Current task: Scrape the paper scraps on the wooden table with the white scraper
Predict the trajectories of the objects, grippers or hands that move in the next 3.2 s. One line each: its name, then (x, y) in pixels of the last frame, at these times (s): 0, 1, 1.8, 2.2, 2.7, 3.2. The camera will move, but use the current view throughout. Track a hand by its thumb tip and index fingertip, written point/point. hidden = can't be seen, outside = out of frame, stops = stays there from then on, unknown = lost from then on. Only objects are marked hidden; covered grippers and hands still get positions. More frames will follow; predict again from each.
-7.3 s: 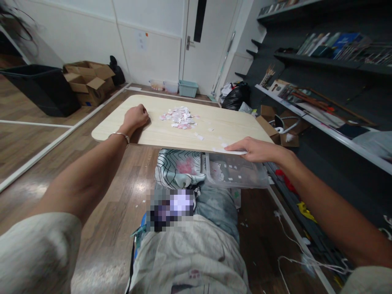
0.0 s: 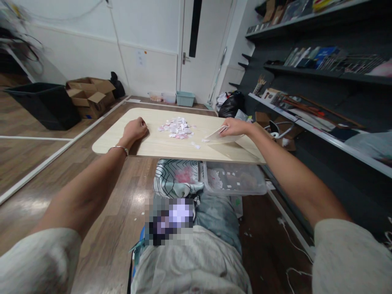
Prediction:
white slotted scraper: (219, 135) (230, 144) (205, 148) stops
right hand: (217, 139)/(224, 137) (233, 148)/(240, 146) (212, 150)/(216, 150) stops

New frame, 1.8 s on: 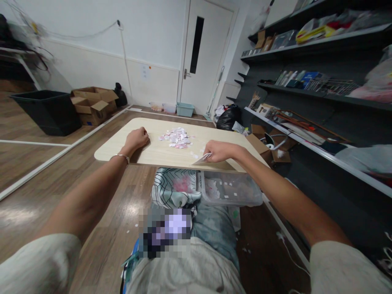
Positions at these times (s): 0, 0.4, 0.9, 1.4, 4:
white slotted scraper: (203, 158) (203, 158) (203, 158) (204, 159) (235, 156)
left hand: (146, 136)/(145, 134) (146, 135)/(145, 134) (147, 137)/(146, 135) (123, 183)/(125, 183) unknown
right hand: (210, 160)/(214, 160) (208, 160)/(213, 157) (209, 160)/(214, 157) (211, 161)/(215, 160) (237, 158)/(236, 159)

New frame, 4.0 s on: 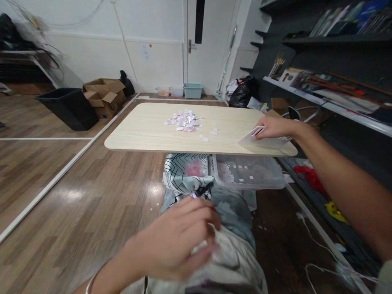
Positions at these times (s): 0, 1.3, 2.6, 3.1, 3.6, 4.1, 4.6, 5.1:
white slotted scraper: (252, 136) (227, 122) (249, 132) (248, 137) (246, 144) (225, 118) (238, 132) (247, 140)
right hand: (255, 137)/(253, 139) (232, 126)/(235, 124) (234, 135)/(239, 132) unknown

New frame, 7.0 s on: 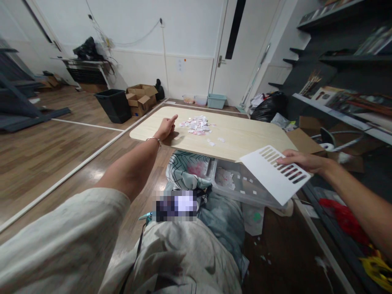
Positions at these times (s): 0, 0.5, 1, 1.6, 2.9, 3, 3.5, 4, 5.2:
white slotted scraper: (275, 172) (265, 139) (260, 136) (254, 132) (241, 138) (240, 138) (254, 139) (251, 138) (246, 140)
right hand: (272, 161)/(281, 169) (267, 130)/(265, 142) unknown

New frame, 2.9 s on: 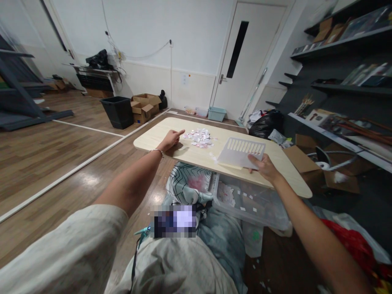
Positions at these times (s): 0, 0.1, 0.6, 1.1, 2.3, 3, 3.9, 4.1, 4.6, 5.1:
white slotted scraper: (242, 154) (241, 154) (254, 156) (252, 154) (246, 156) (251, 161) (236, 150) (236, 152) (254, 158) (253, 161)
loose white paper scraps: (214, 157) (213, 157) (217, 155) (217, 155) (218, 156) (217, 154) (213, 153) (213, 153) (223, 154) (223, 154)
right hand: (244, 157)/(247, 157) (243, 157)/(247, 157) (256, 159)/(259, 156) (255, 156)/(256, 154) (250, 160)/(254, 157) (256, 162)/(258, 159) (242, 153)/(245, 152) (241, 155)/(244, 154) (259, 162)/(263, 159) (261, 164)/(260, 160)

